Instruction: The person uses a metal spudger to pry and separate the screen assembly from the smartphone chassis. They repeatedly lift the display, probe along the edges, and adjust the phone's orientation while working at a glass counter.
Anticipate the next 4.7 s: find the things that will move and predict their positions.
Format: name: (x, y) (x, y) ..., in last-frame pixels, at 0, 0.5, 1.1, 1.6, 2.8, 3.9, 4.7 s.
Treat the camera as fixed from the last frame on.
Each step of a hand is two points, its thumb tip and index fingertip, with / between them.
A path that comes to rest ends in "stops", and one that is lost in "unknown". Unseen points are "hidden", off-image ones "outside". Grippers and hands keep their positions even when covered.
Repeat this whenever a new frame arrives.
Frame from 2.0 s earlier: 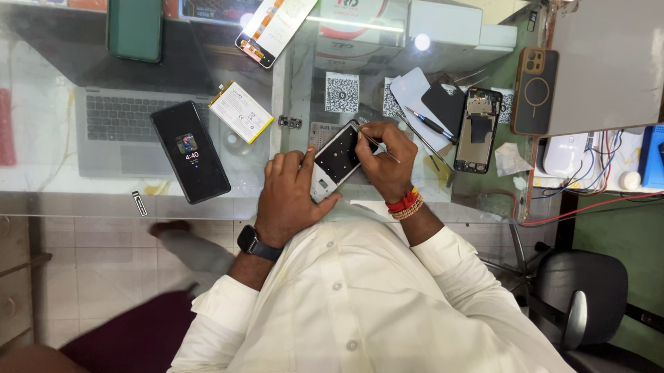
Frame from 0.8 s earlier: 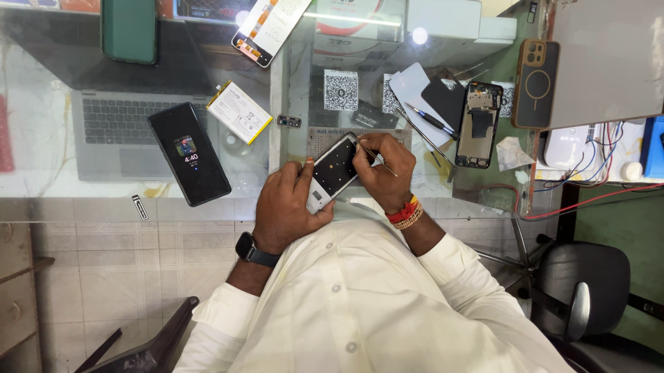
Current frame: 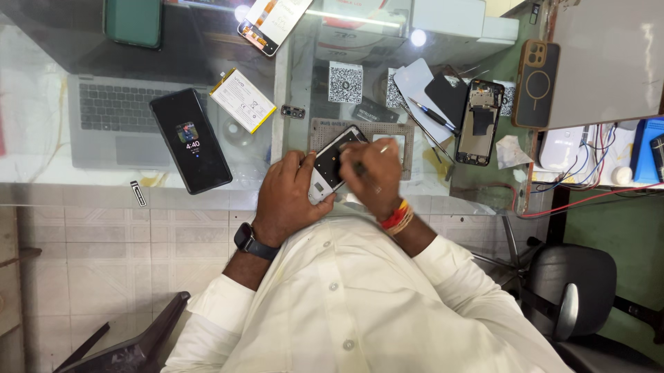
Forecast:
thin metal spudger: (360, 170) (362, 174) (348, 178) (372, 152) (345, 175) (365, 160) (381, 143)
left hand: (330, 196)/(314, 152) (333, 195)/(315, 154) (333, 196)/(316, 153) (334, 196)/(314, 148) (331, 195)/(308, 138) stops
right hand: (343, 158)/(347, 159) (346, 156)/(350, 157) (340, 159)/(342, 158) (347, 150)/(350, 148) (329, 166)/(332, 164) (340, 149)/(347, 147) (357, 134)/(361, 132)

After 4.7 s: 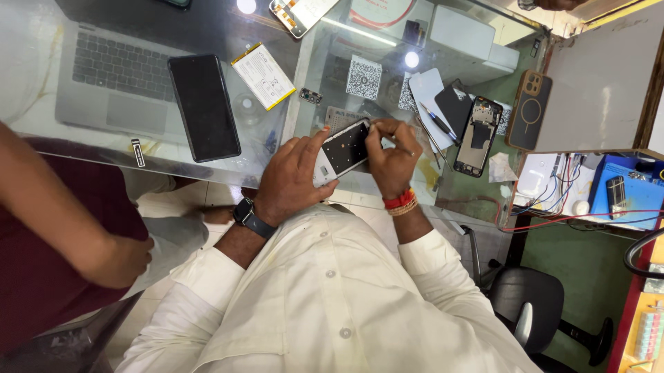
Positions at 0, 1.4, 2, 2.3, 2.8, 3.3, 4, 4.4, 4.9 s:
thin metal spudger: (389, 141) (375, 151) (382, 147) (362, 156) (382, 115) (384, 118) (363, 129) (368, 142) (351, 145)
right hand: (367, 129)/(372, 127) (353, 140)/(356, 137) (363, 132)/(367, 131) (343, 150)/(348, 147) (358, 121)/(362, 121) (358, 122)/(361, 122) (340, 135)/(344, 133) (351, 137)/(354, 132) (339, 164)/(332, 153)

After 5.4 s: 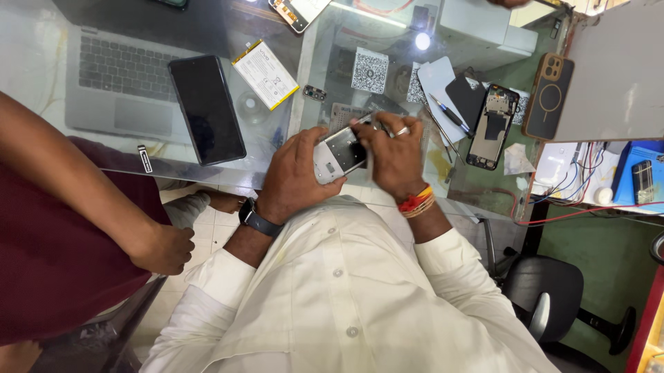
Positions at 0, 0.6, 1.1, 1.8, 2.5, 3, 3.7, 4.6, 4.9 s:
thin metal spudger: (371, 144) (385, 153) (416, 125) (366, 153) (388, 144) (408, 133) (367, 136) (421, 107) (339, 160)
right hand: (361, 140)/(353, 125) (375, 143)/(378, 133) (400, 121)/(405, 110) (350, 149)/(356, 143) (372, 134)/(377, 132) (383, 125)/(387, 128) (349, 139)/(349, 136) (396, 107)/(395, 106) (344, 162)/(331, 144)

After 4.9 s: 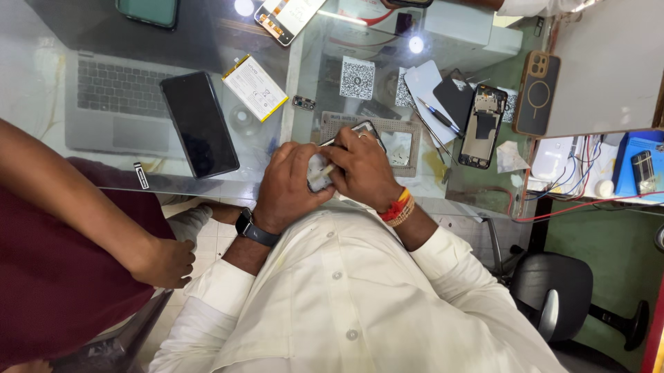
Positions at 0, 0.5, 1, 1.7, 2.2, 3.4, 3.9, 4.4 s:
silver and black phone chassis: (344, 156) (342, 156) (341, 157) (348, 165) (337, 144) (331, 154) stops
thin metal spudger: (332, 167) (360, 163) (363, 159) (410, 119) (393, 157) (389, 203) (388, 207) (370, 175)
left hand: (332, 185)/(319, 148) (334, 187)/(317, 153) (334, 187)/(317, 150) (332, 191)/(317, 172) (326, 153)/(312, 120) (334, 151)/(311, 111) stops
right hand: (337, 169)/(324, 152) (356, 154)/(343, 132) (362, 145)/(350, 129) (393, 115)/(392, 111) (370, 149)/(365, 152) (371, 185)/(376, 183) (371, 187)/(376, 186) (355, 158)/(361, 155)

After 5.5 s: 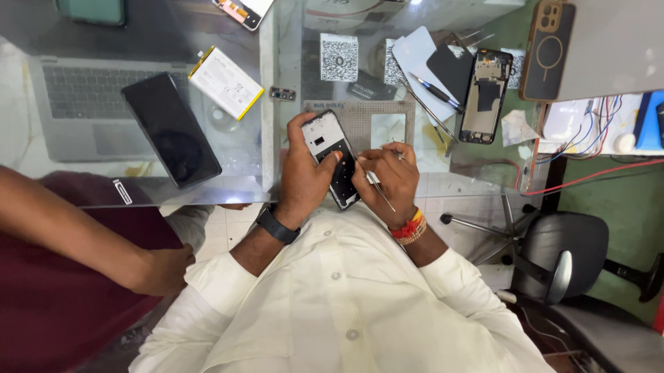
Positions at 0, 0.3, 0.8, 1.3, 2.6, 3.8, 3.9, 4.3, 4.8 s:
thin metal spudger: (375, 185) (367, 168) (372, 175) (375, 179) (372, 189) (361, 156) (361, 157) (360, 150) (354, 147)
right hand: (356, 161)/(361, 161) (349, 147)/(354, 147) (353, 153)/(357, 153) (353, 154)/(358, 154) (353, 161)/(355, 162) (344, 138)/(348, 137) (345, 138)/(348, 137) (342, 129)/(347, 128) (329, 132)/(334, 127)

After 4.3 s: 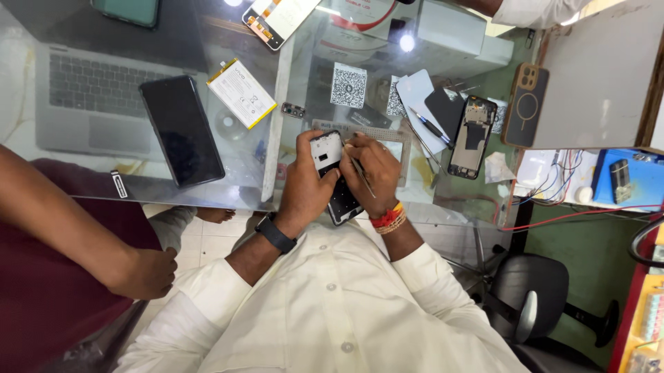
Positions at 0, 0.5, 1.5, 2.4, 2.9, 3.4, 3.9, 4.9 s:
right hand: (343, 149)/(349, 149) (332, 151)/(337, 147) (323, 154)/(326, 150) (327, 149)/(332, 147) (332, 147)/(338, 146) (338, 144)/(342, 142) stops

